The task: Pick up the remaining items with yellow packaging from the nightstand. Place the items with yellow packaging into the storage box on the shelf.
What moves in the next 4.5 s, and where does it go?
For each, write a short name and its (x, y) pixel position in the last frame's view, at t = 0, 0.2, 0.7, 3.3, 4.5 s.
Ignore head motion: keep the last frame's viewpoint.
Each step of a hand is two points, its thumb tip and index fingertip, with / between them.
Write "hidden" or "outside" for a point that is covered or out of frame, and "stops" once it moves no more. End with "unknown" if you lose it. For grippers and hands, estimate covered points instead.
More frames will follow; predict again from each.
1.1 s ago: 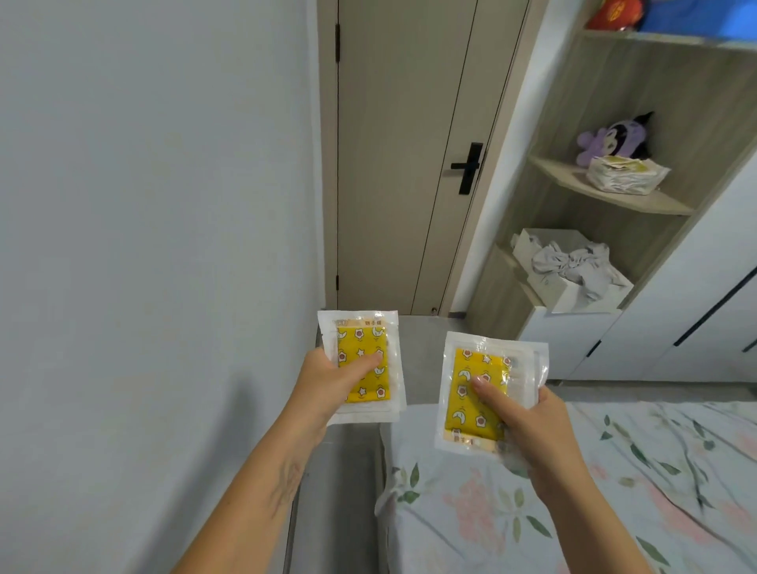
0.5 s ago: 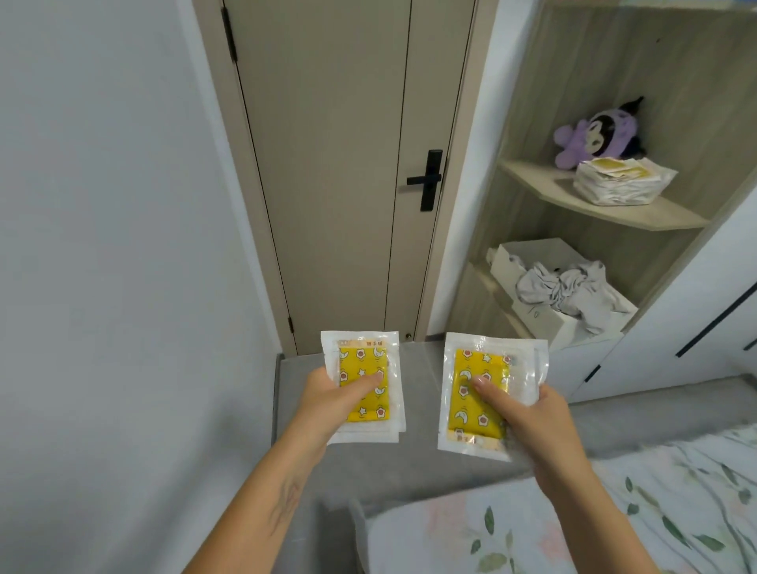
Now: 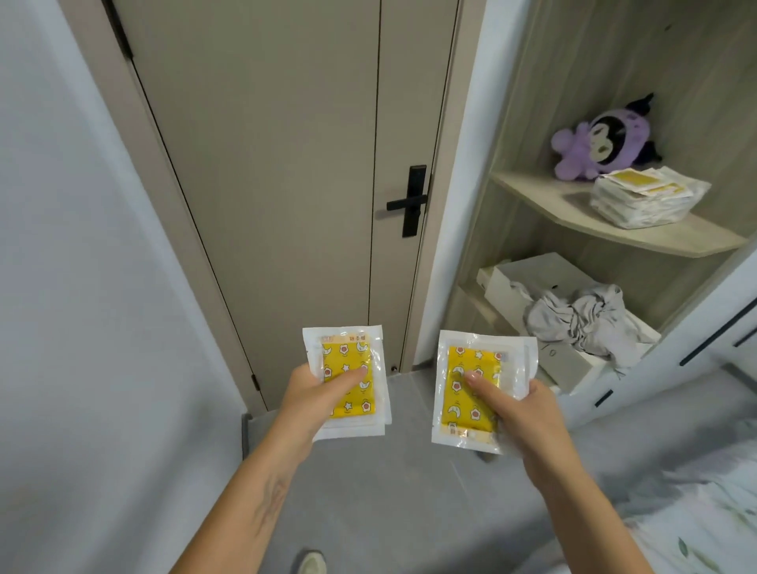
yellow patterned packets with white edges: (348, 380) (331, 291) (403, 230) (684, 149) (676, 140)
yellow patterned packets with white edges: (478, 391) (436, 305) (486, 249) (684, 149) (675, 141)
left hand: (364, 369)/(361, 360) (346, 283)/(344, 276) (415, 227)/(416, 224) (690, 124)/(691, 138) (679, 124)/(688, 121)
right hand: (466, 377)/(469, 371) (427, 295)/(432, 293) (480, 238)/(485, 240) (709, 135)/(746, 139) (703, 131)/(706, 122)

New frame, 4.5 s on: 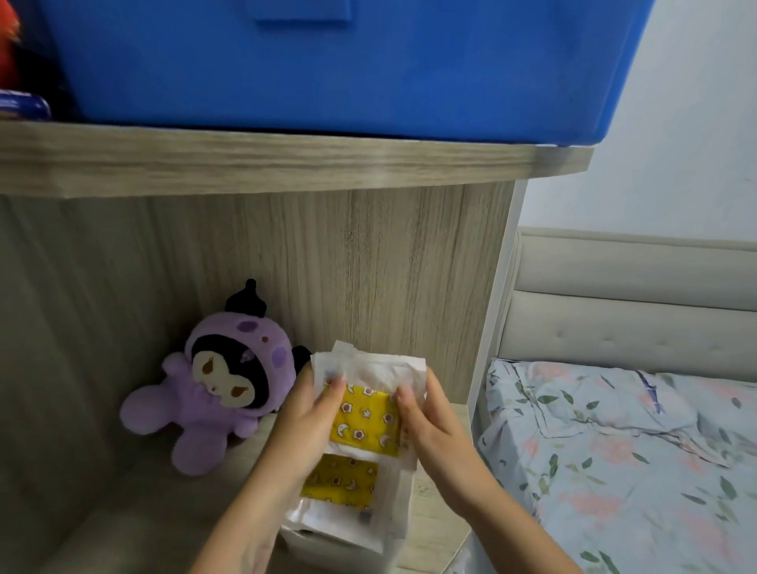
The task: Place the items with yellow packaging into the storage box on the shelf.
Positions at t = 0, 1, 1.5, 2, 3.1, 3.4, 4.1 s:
left hand: (344, 374)/(356, 367) (325, 387)/(323, 401) (335, 380)/(328, 377) (374, 546)/(389, 489) (355, 506)/(379, 477) (352, 503)/(373, 481) (358, 511)/(385, 477)
right hand: (395, 387)/(383, 365) (368, 387)/(387, 381) (375, 372)/(379, 390) (340, 349)/(346, 378) (343, 368)/(341, 367) (349, 406)/(350, 376) (334, 386)/(332, 371)

